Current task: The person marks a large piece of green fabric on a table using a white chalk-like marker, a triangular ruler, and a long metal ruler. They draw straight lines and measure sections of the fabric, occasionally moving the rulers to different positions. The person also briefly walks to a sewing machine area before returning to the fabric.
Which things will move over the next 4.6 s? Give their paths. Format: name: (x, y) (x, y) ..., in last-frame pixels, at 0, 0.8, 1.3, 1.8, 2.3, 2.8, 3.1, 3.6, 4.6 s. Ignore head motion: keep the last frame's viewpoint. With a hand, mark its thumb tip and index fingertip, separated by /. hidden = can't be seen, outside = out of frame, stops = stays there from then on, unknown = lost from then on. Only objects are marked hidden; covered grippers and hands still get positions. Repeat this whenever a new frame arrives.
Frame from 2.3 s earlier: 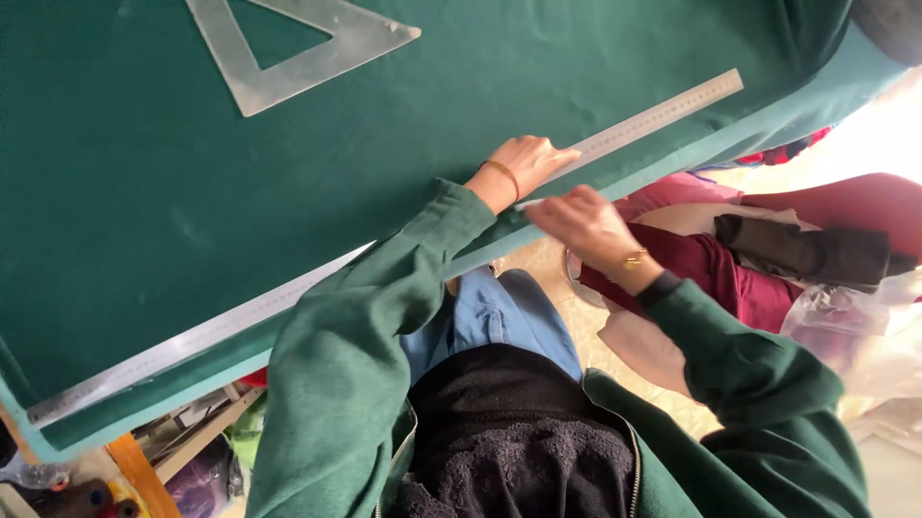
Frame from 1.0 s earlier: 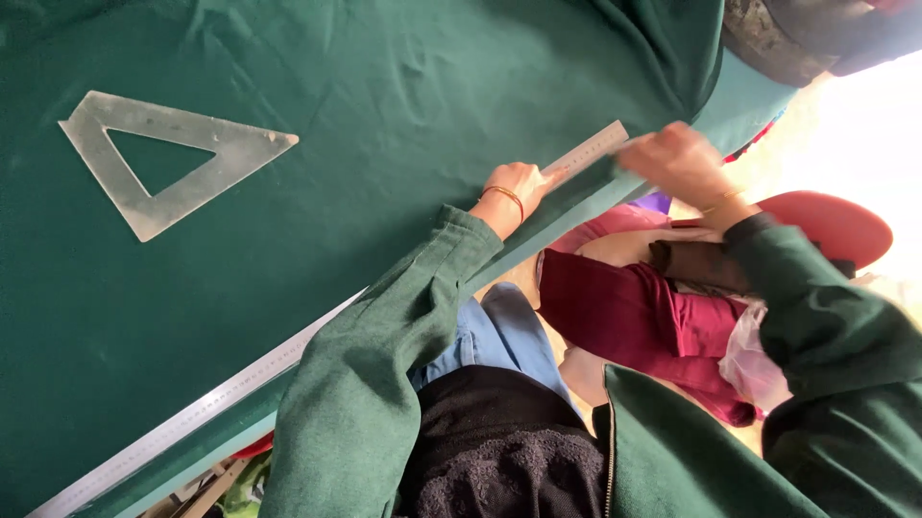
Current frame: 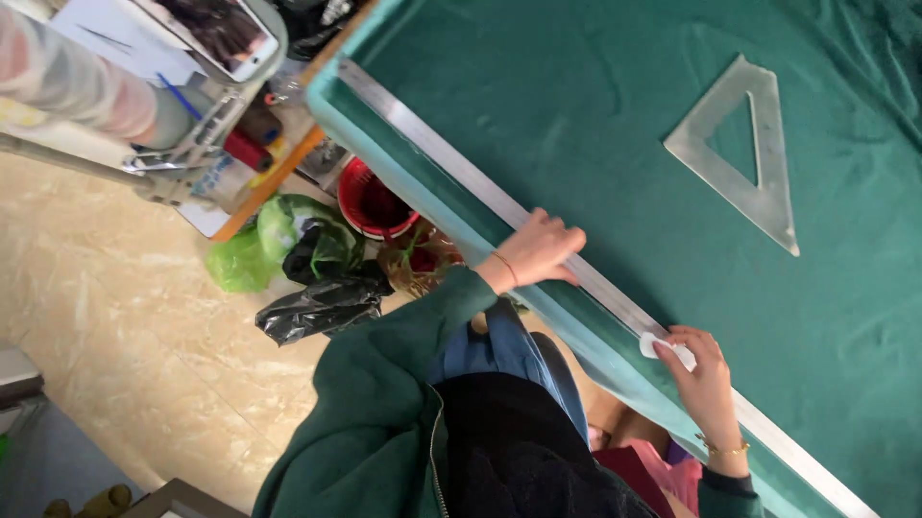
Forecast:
long metal ruler: (612, 299) outside (798, 101) stops
white tailor's chalk: (653, 345) outside outside outside outside (836, 120) (591, 166) (426, 70) (405, 32)
clear ruler with red edge: hidden hidden outside outside outside outside (714, 76) (400, 12) outside
left hand: (576, 284)/(569, 250) (565, 231)/(556, 185) (548, 230)/(543, 191) (531, 241)/(523, 195) (554, 233)/(544, 188) (558, 225)/(543, 187) (535, 202)/(516, 179) (342, 157)/(335, 167) (374, 112)/(341, 83)
right hand: (658, 347)/(661, 348) outside outside outside outside (857, 114)/(852, 107) (593, 164)/(602, 160) (426, 66)/(439, 69) (408, 28)/(416, 33)

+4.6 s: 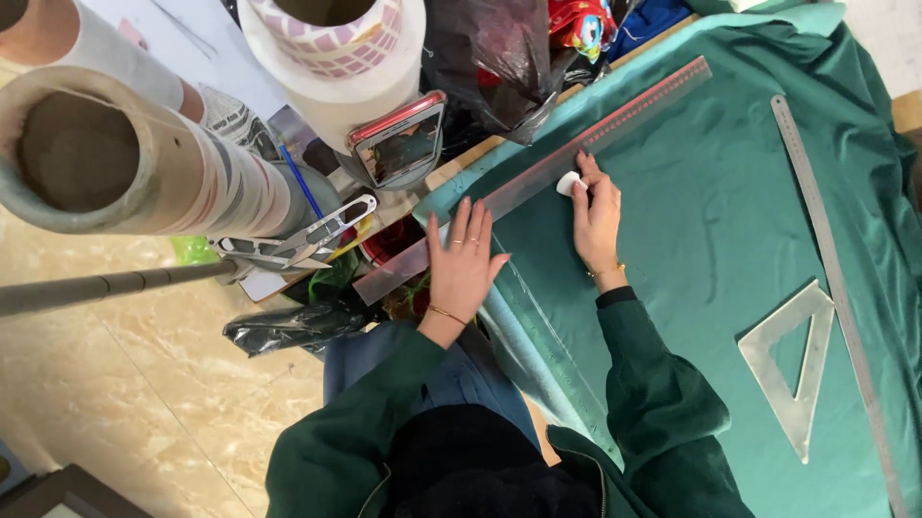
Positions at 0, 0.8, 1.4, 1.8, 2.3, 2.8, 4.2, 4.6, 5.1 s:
white tailor's chalk: (569, 184) (626, 128) (599, 127) (631, 95) (759, 56) (788, 188) (656, 137) stops
clear ruler with red edge: (536, 178) (539, 183) (543, 182) (541, 179) (542, 177) (539, 183) (530, 196) (530, 194) (528, 177)
left hand: (512, 252)/(487, 212) (593, 187)/(579, 164) (590, 181)/(594, 149) (584, 172)/(595, 137) (563, 165)/(597, 129) (563, 158)/(584, 132) (582, 197)/(570, 158) (574, 188)/(568, 168) (543, 154)/(542, 165)
right hand: (575, 183)/(579, 189) (628, 127)/(629, 119) (595, 127)/(592, 123) (633, 101)/(631, 96) (766, 44)/(767, 48) (808, 175)/(814, 168) (664, 131)/(666, 138) stops

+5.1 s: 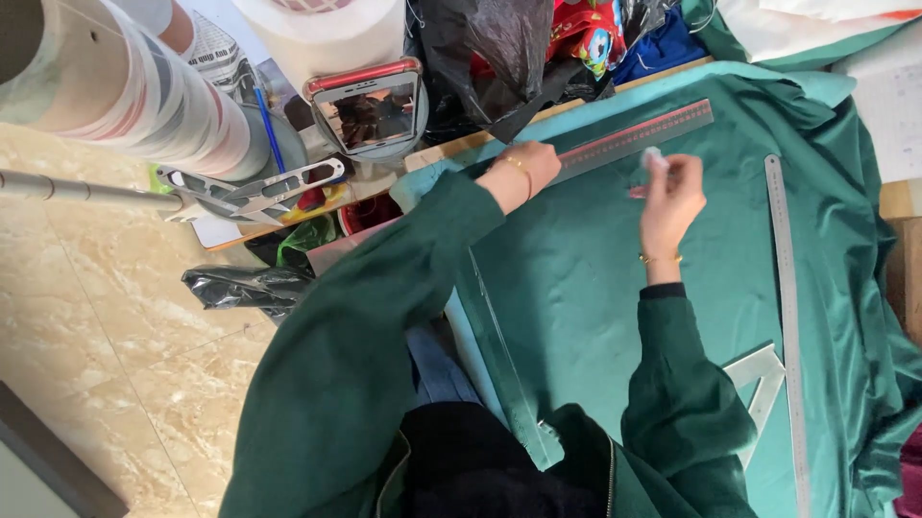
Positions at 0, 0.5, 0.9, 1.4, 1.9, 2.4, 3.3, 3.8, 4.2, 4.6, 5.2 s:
white tailor's chalk: (651, 160) (610, 171) (577, 180) (629, 170) (720, 130) (659, 306) (590, 456) outside (785, 466) (873, 427) outside
clear ruler with red edge: (516, 178) (529, 166) (530, 174) (514, 189) (519, 189) (522, 189) (613, 437) (662, 512) (778, 437) (877, 388) (877, 388)
left hand: (539, 161)/(535, 172) (577, 156)/(557, 156) (534, 161)/(578, 162) (608, 146)/(611, 152) (609, 146)/(648, 143) (595, 161)/(629, 150) (500, 397)/(474, 366) (596, 426)/(620, 385) (589, 400)/(601, 361) (581, 389)/(592, 357) (560, 438)/(577, 418)
right hand: (656, 154)/(663, 162) (471, 236)/(486, 248) (580, 189)/(583, 194) (634, 171)/(635, 185) (728, 136)/(722, 146) (663, 315)/(672, 298) (589, 459)/(593, 458) outside (782, 470)/(787, 477) (880, 427)/(875, 428) outside

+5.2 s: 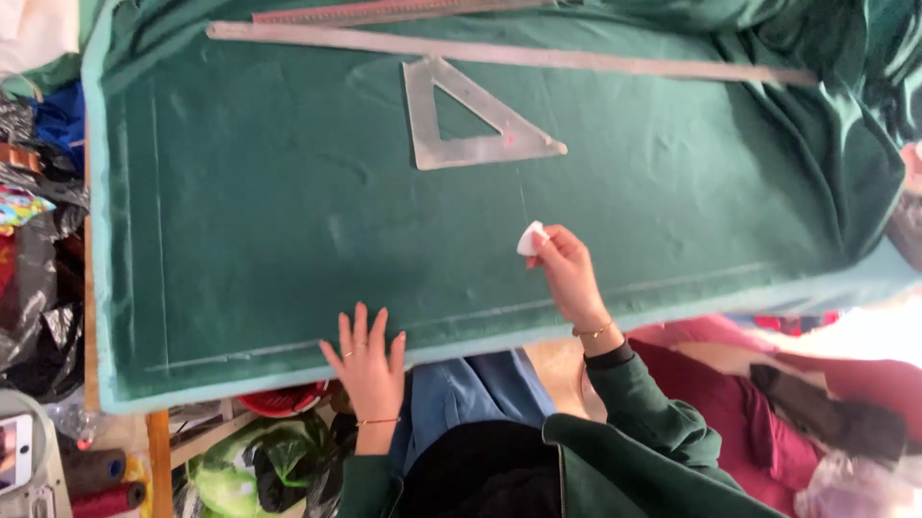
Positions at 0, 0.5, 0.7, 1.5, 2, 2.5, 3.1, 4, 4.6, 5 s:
white tailor's chalk: (530, 239) (551, 335) (511, 417) (513, 46) outside (372, 397) (401, 470) outside outside outside
left hand: (403, 332)/(385, 313) (492, 339)/(500, 312) (494, 316)/(516, 301) (481, 300)/(443, 276) (482, 302)/(443, 281) (453, 465)/(442, 450) outside outside outside outside
right hand: (535, 236)/(532, 242) (554, 328)/(550, 331) (500, 418)/(502, 405) (518, 42)/(517, 37) outside (372, 397)/(372, 392) (377, 501)/(384, 471) outside outside outside

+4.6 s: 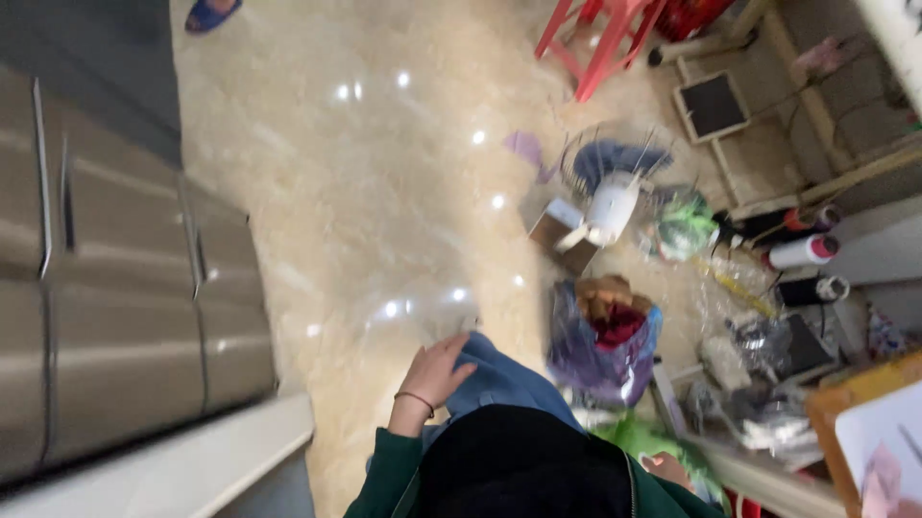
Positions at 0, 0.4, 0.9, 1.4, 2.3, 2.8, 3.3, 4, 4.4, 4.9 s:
white tailor's chalk: (650, 462) (554, 187) (578, 121) (728, 26) (887, 34) outside outside outside outside outside
clear ruler with red numbers: hidden outside outside outside outside (921, 51) outside outside outside outside
left hand: (473, 364)/(469, 332) (445, 210)/(437, 197) (453, 19)/(451, 7) outside outside outside outside outside outside outside
right hand: (642, 453)/(651, 459) (553, 181)/(560, 181) (582, 110)/(593, 122) (731, 22)/(722, 34) (891, 26)/(884, 42) outside outside outside outside outside

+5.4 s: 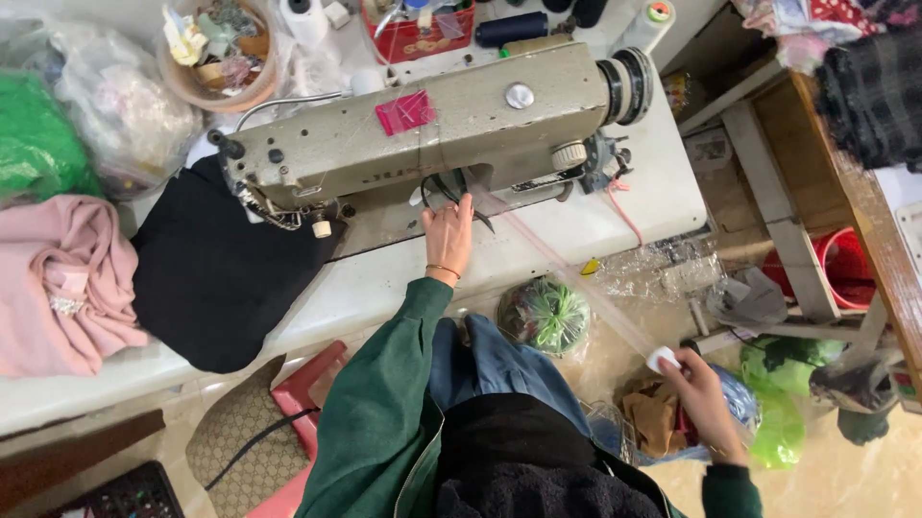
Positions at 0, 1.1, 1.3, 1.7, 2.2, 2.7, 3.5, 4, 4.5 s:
white tailor's chalk: (661, 360) outside outside outside outside outside outside outside outside
clear ruler with red numbers: (573, 278) (578, 493) outside outside outside outside outside outside outside
left hand: (468, 208)/(467, 200) outside outside outside outside outside outside outside outside
right hand: (662, 362)/(655, 366) outside outside outside outside outside outside outside outside

